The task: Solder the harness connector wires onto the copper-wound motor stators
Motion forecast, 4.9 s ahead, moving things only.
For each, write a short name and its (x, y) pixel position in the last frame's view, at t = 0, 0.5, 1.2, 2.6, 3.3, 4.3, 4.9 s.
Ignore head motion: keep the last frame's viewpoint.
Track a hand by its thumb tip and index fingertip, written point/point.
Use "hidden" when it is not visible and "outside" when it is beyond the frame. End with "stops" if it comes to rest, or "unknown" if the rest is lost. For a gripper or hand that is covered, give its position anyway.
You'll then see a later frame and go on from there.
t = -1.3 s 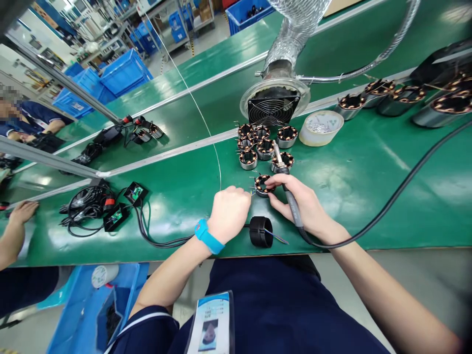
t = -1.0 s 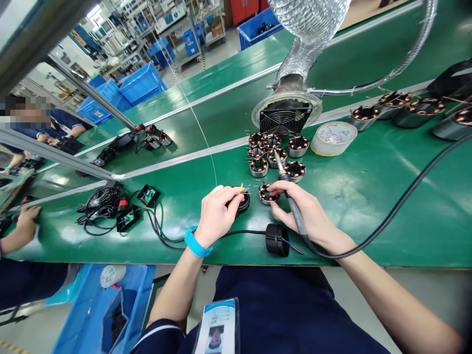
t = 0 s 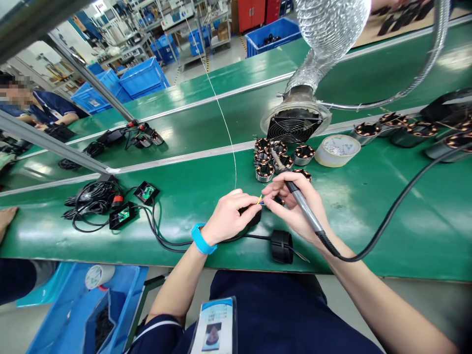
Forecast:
grey soldering iron: (302, 202) (307, 204) (307, 210) (339, 214) (334, 212) (342, 210) (335, 210)
black harness connector cap with coloured wires: (252, 214) (252, 218) (255, 223) (253, 194) stops
left hand: (262, 207)/(264, 208) (265, 209)/(266, 210) (263, 202)/(261, 205) (265, 184)/(261, 189) stops
right hand: (265, 199)/(275, 183) (268, 202)/(282, 186) (268, 205)/(282, 190) (306, 192)/(288, 188) (296, 191)/(282, 189) (307, 188)/(290, 186) (300, 188)/(289, 179)

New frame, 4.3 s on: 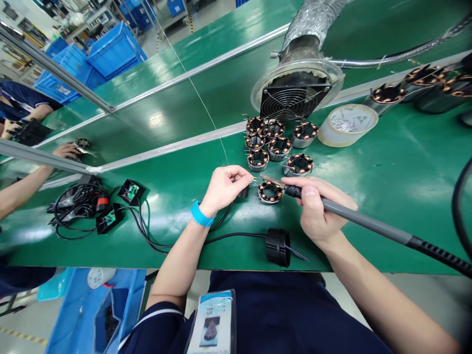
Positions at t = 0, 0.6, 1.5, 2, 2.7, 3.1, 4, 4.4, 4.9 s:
grey soldering iron: (350, 214) (341, 212) (271, 193) (267, 199) (283, 190) (282, 195) (337, 230) (349, 228) (333, 227)
copper-wound motor stator: (271, 192) (271, 192) (261, 193) (259, 195) (264, 193) stops
black harness connector cap with coloured wires: (243, 192) (243, 191) (240, 198) (237, 200) (238, 198) (241, 200) stops
thin solder wire: (217, 131) (217, 131) (213, 133) (205, 137) (205, 135) (206, 136) stops
right hand: (306, 185)/(284, 182) (297, 183)/(284, 173) (256, 182)/(241, 169) (258, 186)/(239, 176) (263, 183)/(254, 164) (261, 184)/(252, 164) (300, 199)/(277, 202) (315, 196)/(285, 195) (292, 190)/(275, 187)

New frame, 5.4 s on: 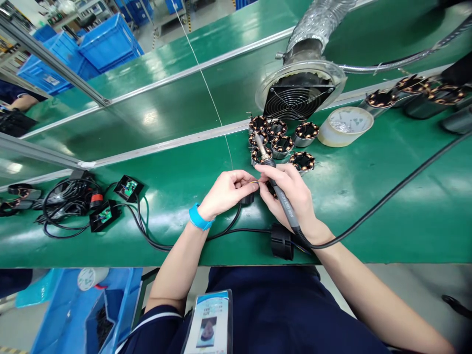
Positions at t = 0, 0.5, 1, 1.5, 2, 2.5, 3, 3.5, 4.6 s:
grey soldering iron: (280, 195) (285, 196) (282, 198) (293, 197) (297, 200) (313, 212) (335, 238) (348, 238) (288, 197)
black harness connector cap with coloured wires: (247, 198) (245, 199) (244, 200) (242, 199) (244, 201) (245, 202) (244, 202) (244, 202) (236, 197)
left hand: (264, 184)/(257, 189) (261, 186)/(257, 186) (262, 184)/(258, 190) (259, 181)/(253, 189) (261, 184)/(255, 191) (261, 185)/(255, 192) (262, 184)/(256, 191) (262, 184)/(255, 192) (256, 184)/(246, 192)
right hand: (266, 182)/(254, 166) (269, 185)/(260, 168) (268, 186)/(257, 170) (271, 185)/(269, 170) (271, 193)/(278, 171) (287, 197)/(287, 185) (295, 209)/(282, 208) (309, 208)/(294, 206) (269, 196)/(272, 172)

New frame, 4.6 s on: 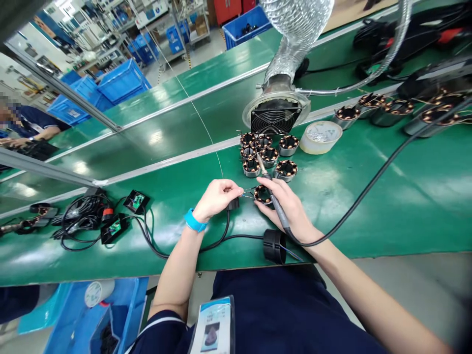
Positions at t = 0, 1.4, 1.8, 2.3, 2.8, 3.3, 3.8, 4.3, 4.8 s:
grey soldering iron: (275, 200) (286, 201) (286, 203) (278, 197) (274, 198) (277, 196) (276, 196) (286, 200) (286, 200)
left hand: (247, 190)/(240, 198) (266, 195)/(258, 201) (265, 197)/(254, 197) (261, 196)/(254, 197) (256, 195)/(247, 196) (258, 195)/(247, 200) (258, 196)/(246, 202) (258, 194)/(251, 198) (260, 190)/(248, 193)
right hand: (260, 201)/(259, 179) (265, 200)/(270, 177) (264, 200)/(267, 178) (262, 191)/(253, 177) (261, 190)/(250, 177) (261, 189)/(252, 177) (261, 189)/(253, 177) (271, 193)/(265, 178) (272, 192)/(267, 177)

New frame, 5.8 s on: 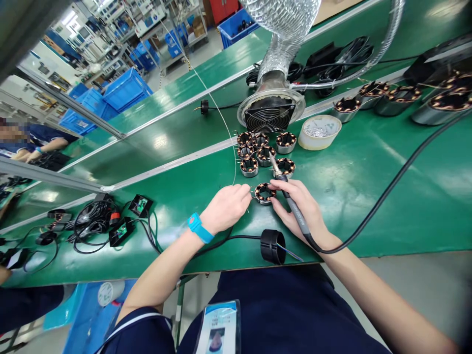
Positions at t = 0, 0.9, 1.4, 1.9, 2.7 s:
grey soldering iron: (292, 205) (265, 199) (268, 202) (271, 204) (282, 197)
copper-wound motor stator: (265, 194) (255, 195) (251, 194) (248, 192) (248, 189)
thin solder wire: (234, 148) (204, 154) (223, 183) stops
coiled black cable bundle: (93, 217) (93, 217) (93, 217) (87, 217) (76, 217)
left hand: (248, 199)/(243, 202) (250, 196)/(248, 201) (206, 179)/(197, 165) unknown
right hand: (274, 198)/(270, 181) (254, 193)/(243, 181) unknown

